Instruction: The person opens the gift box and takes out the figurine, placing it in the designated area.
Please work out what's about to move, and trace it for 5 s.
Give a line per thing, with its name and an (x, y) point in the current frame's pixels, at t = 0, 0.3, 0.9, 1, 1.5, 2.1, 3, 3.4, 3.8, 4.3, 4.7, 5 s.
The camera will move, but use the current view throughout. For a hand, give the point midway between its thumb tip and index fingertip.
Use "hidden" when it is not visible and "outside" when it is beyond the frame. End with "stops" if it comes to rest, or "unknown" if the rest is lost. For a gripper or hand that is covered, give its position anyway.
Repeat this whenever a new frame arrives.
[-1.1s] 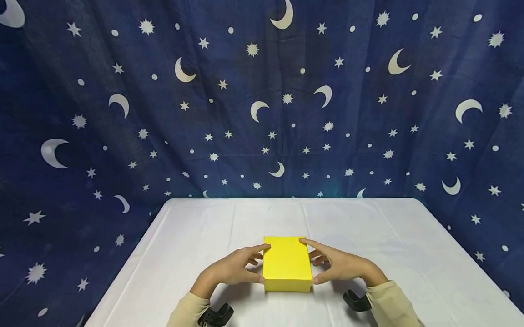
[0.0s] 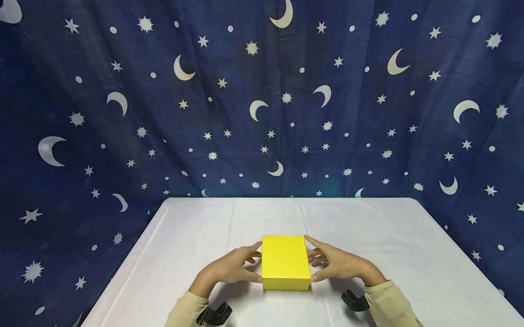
yellow box lid: (286, 258) (285, 258) (286, 258) (286, 257) (284, 254) (284, 253) (283, 251) (284, 250) (283, 248) (284, 243) (288, 239) (288, 236)
left hand: (265, 261) (265, 261) (265, 262) (265, 262) (264, 258) (263, 257) (263, 255) (263, 255) (263, 252) (263, 247) (265, 242) (264, 237)
right hand: (310, 257) (309, 257) (309, 259) (310, 259) (308, 256) (307, 254) (307, 253) (308, 251) (308, 250) (309, 242) (311, 232) (311, 230)

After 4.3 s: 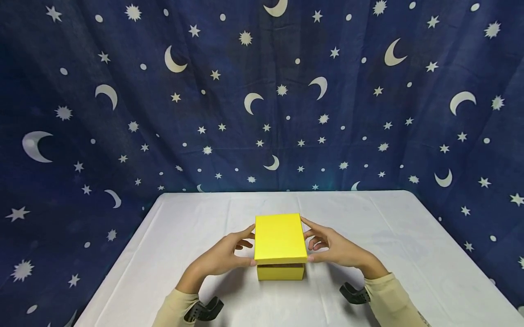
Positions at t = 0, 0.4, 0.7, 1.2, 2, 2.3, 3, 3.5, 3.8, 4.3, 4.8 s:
yellow box lid: (280, 238) (284, 234) (283, 231) (282, 225) (277, 224) (277, 223) (277, 223) (280, 220) (282, 220) (284, 221) (278, 221)
left hand: (259, 243) (261, 237) (259, 232) (258, 225) (253, 222) (252, 222) (253, 226) (255, 223) (256, 223) (258, 224) (254, 226)
right hand: (305, 237) (307, 227) (307, 225) (308, 220) (306, 220) (305, 221) (303, 224) (305, 224) (304, 226) (305, 221) (303, 220)

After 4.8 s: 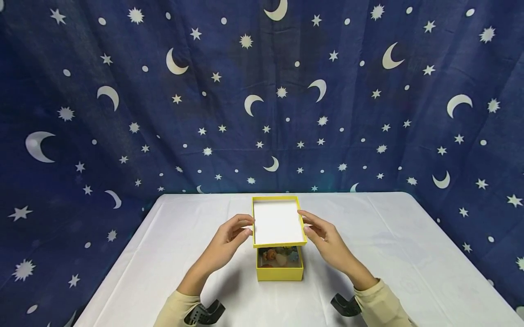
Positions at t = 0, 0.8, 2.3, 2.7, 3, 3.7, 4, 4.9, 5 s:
yellow box lid: (278, 222) (274, 222) (247, 232) (235, 244) (224, 251) (205, 250) (202, 252) (207, 258) (207, 259)
left hand: (254, 227) (251, 224) (225, 229) (214, 242) (203, 247) (184, 249) (181, 249) (187, 254) (188, 255)
right hand: (302, 220) (299, 223) (274, 234) (262, 244) (249, 249) (228, 246) (222, 246) (227, 256) (228, 256)

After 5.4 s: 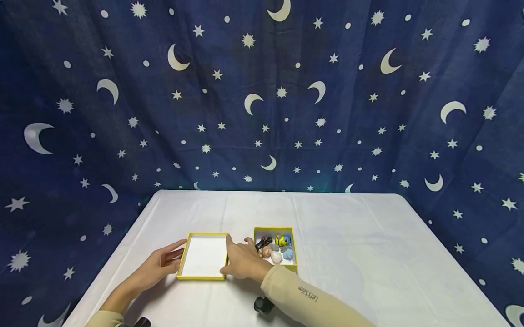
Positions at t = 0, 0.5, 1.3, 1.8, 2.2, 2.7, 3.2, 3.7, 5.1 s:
left hand: (185, 254) (185, 257) (180, 250) (188, 226) (206, 218) (226, 210) (248, 212) (253, 224) (262, 244)
right hand: (224, 255) (224, 261) (219, 249) (235, 241) (247, 235) (262, 224) (272, 219) (275, 231) (274, 259)

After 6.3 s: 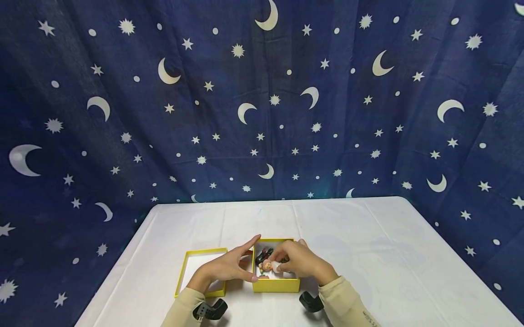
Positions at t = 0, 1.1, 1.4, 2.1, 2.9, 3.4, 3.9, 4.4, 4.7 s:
small white figurine: (277, 267) (284, 234) (288, 228) (296, 223) (303, 222) (306, 222) (310, 225) (313, 230) (315, 233)
right hand: (275, 269) (281, 237) (285, 231) (296, 224) (301, 223) (306, 221) (310, 225) (313, 230) (315, 234)

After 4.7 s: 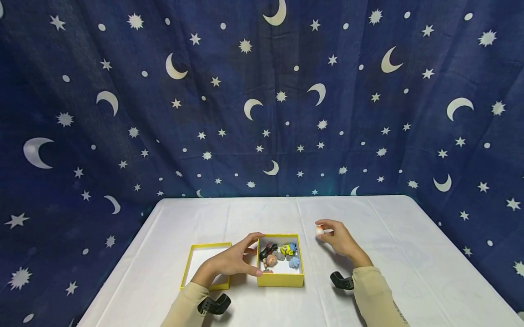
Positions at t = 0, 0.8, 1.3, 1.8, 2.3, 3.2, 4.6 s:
right hand: (319, 232) (319, 238) (319, 237) (318, 236) (317, 236) (318, 230) (296, 228)

